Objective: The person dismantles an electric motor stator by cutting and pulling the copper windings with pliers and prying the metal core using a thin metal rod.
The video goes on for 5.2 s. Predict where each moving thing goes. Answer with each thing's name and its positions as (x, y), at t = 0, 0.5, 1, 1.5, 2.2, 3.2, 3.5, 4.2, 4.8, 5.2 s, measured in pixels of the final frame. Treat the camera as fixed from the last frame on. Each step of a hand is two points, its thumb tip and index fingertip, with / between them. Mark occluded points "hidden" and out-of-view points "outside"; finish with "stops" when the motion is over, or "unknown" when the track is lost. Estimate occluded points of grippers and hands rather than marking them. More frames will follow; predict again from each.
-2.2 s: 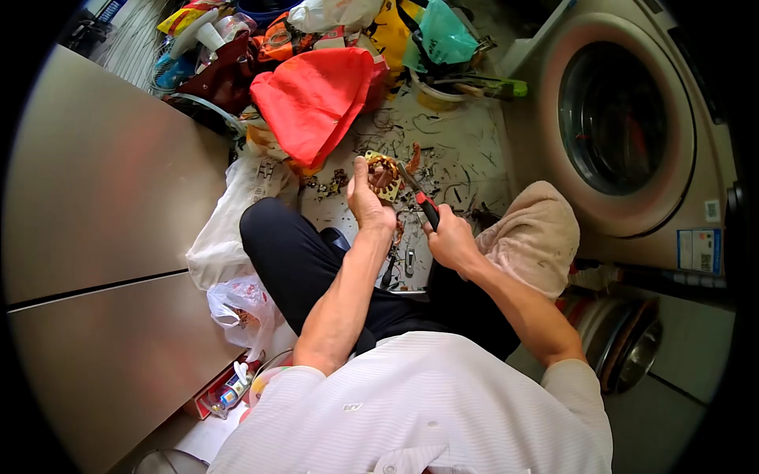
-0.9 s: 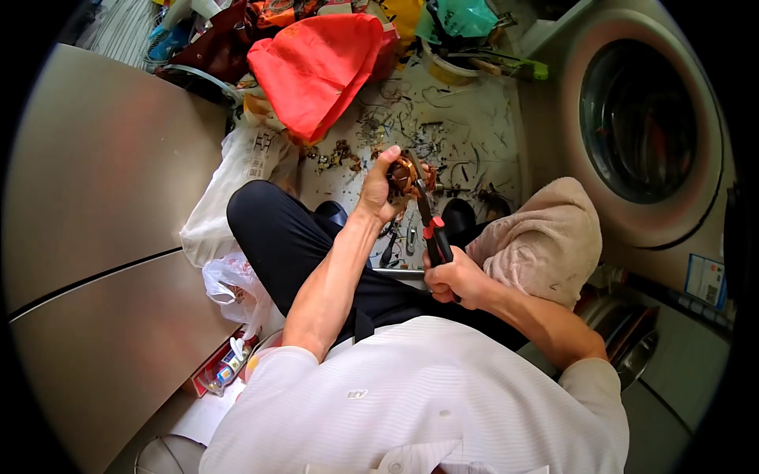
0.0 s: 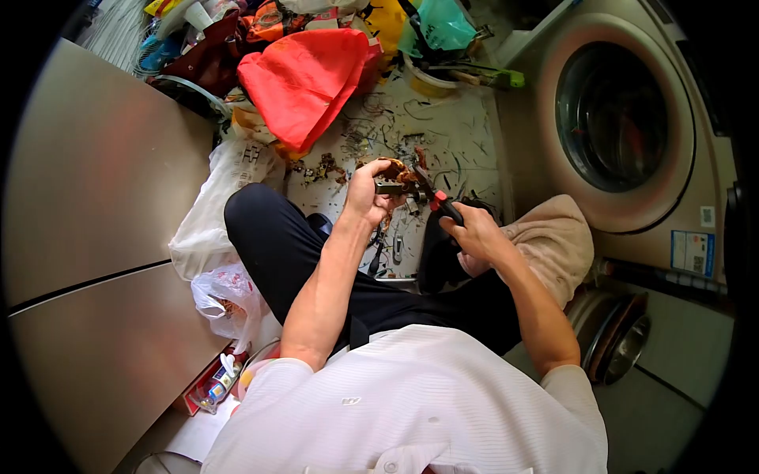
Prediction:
motor stator with copper windings: (393, 180) (400, 189) (401, 184) (387, 182) (402, 169) (403, 147) (383, 149) (364, 157) (372, 177) (375, 169)
red and black pliers: (439, 199) (445, 200) (443, 206) (419, 216) (418, 220) (398, 229) (414, 200) (404, 202) (418, 202) (421, 212)
left hand: (385, 159)/(394, 162) (389, 167)/(407, 174) (390, 158)/(411, 169) (376, 158)/(380, 156) (393, 162)/(403, 146) (380, 145)/(403, 118) (376, 140)/(374, 122) (350, 134)/(349, 126) (357, 151)/(381, 154) (348, 145)/(381, 152)
right hand: (446, 220)/(451, 218) (458, 217)/(455, 189) (449, 223)/(452, 206) (413, 246)/(421, 244) (410, 267)/(416, 255) (390, 274)/(383, 251) (402, 240)/(410, 232) (401, 229)/(402, 230) (430, 232)/(432, 229) (418, 245)/(418, 240)

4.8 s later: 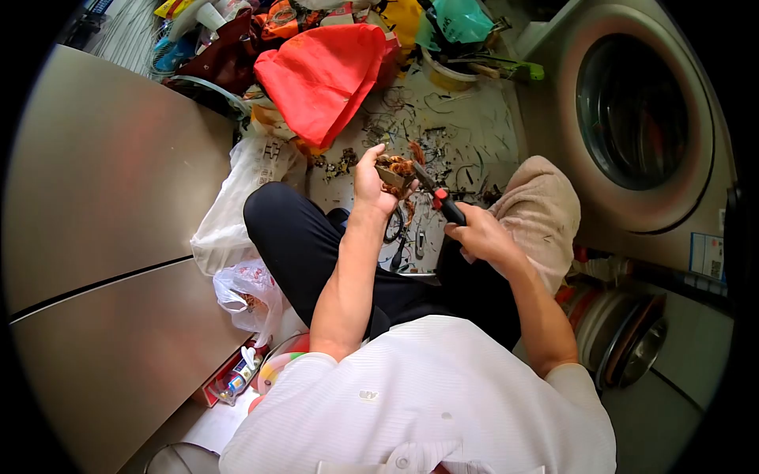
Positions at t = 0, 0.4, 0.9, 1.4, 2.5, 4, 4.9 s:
motor stator with copper windings: (394, 173) (396, 165) (402, 165) (394, 162) (404, 172) (409, 169) (411, 164)
red and black pliers: (440, 198) (443, 209) (430, 214) (433, 211) (441, 215) (454, 203) (457, 196)
left hand: (378, 146)/(402, 149) (369, 141)/(402, 148) (381, 143)/(395, 145) (414, 155)/(381, 147) (387, 146)/(398, 153) (395, 161)/(401, 160) (416, 177)/(407, 191)
right hand: (452, 229)/(454, 225) (440, 241)/(440, 236) (433, 243)/(439, 240) (433, 240)/(441, 238) (451, 235)/(456, 229) (469, 226)/(470, 195) (475, 214)/(478, 207)

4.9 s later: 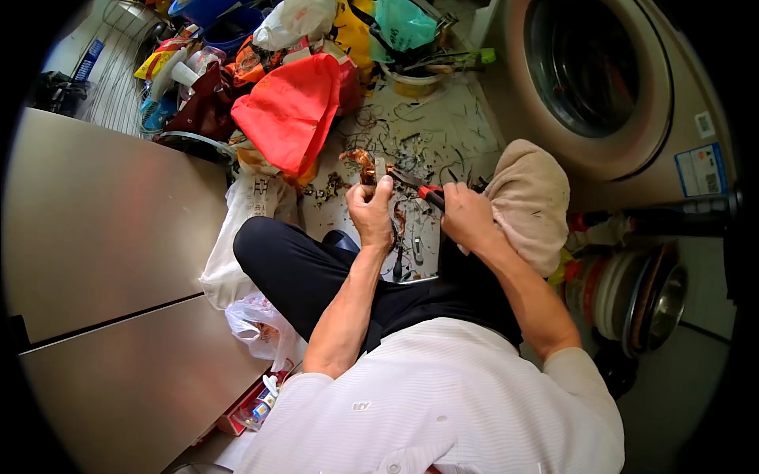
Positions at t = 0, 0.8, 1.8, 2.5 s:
motor stator with copper windings: (377, 171) (374, 184) (376, 188) (380, 188)
red and black pliers: (428, 191) (428, 191) (410, 207) (409, 206)
left hand: (384, 181)/(380, 196) (357, 177)/(373, 172) (356, 180)/(377, 170) (361, 178)/(386, 170)
right hand: (451, 204)/(451, 197) (437, 214)/(445, 217) (423, 218)/(409, 230) (418, 221)/(407, 222)

